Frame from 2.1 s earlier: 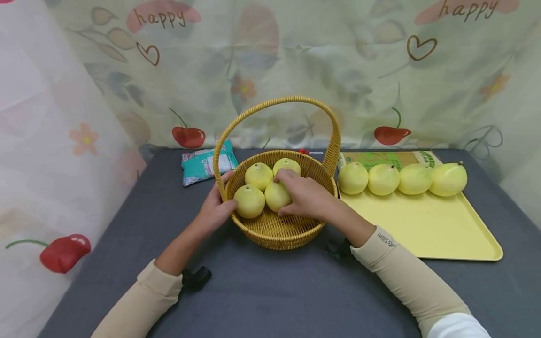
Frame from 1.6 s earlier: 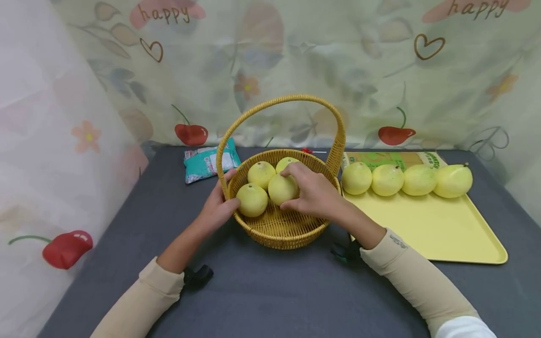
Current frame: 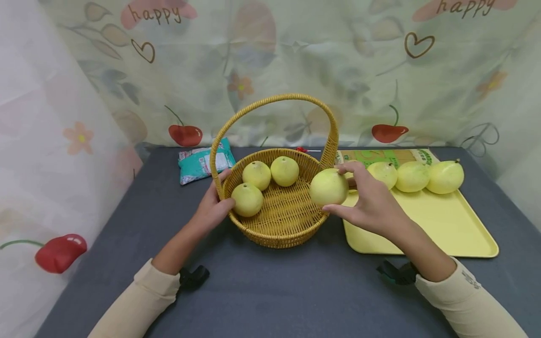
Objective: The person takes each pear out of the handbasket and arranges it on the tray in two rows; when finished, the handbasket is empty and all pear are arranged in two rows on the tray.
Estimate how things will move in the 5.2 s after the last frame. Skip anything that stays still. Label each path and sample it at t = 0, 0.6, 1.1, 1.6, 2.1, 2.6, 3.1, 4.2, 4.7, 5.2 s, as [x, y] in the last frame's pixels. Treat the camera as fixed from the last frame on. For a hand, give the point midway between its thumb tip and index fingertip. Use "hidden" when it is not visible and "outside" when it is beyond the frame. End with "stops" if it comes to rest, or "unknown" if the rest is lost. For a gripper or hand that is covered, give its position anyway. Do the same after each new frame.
yellow-green pear: [329, 189] [363, 195] [361, 205] [358, 202] stops
right hand: [330, 190] [361, 199] [358, 207] [356, 204] [356, 201] [346, 188] [298, 179] [282, 168] [284, 169] [287, 171]

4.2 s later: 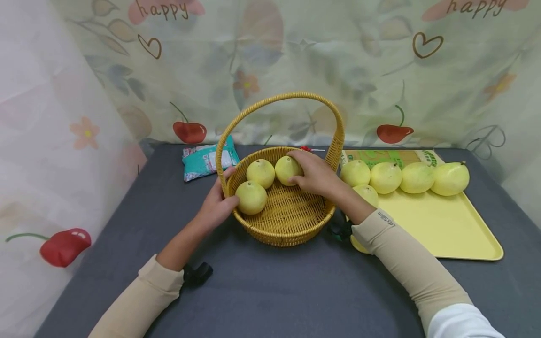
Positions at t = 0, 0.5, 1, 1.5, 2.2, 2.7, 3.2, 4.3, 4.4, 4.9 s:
yellow-green pear: [288, 171] [289, 172] [291, 175] [299, 177] [340, 178] [381, 178] [397, 185] [395, 203] stops
right hand: [286, 167] [288, 168] [291, 170] [301, 172] [343, 176] [382, 176] [395, 180] [394, 198] stops

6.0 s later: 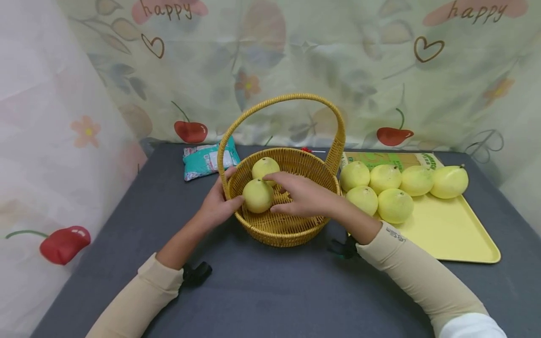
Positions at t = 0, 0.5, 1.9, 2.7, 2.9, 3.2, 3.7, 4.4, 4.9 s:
yellow-green pear: [258, 196] [256, 197] [283, 196] [319, 186] [333, 185] [366, 184] [427, 180] [430, 203] [430, 206]
right hand: [268, 193] [253, 195] [276, 194] [311, 182] [326, 181] [357, 179] [418, 173] [420, 198] [418, 200]

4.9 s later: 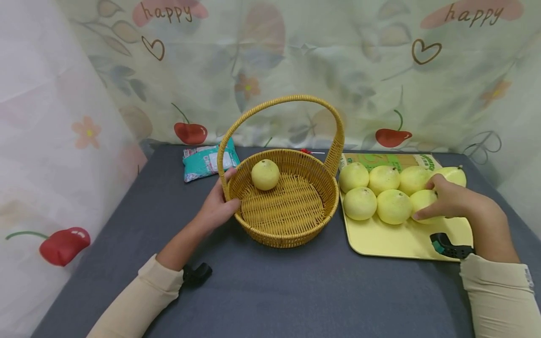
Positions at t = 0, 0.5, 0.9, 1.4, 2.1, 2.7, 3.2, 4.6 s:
yellow-green pear: [265, 175] [265, 175] [265, 175] [265, 175] [266, 177] [267, 191] [272, 210] [326, 198]
right hand: [416, 201] [390, 190] [315, 185] [278, 180] [267, 177] [264, 188] [267, 205] [322, 190]

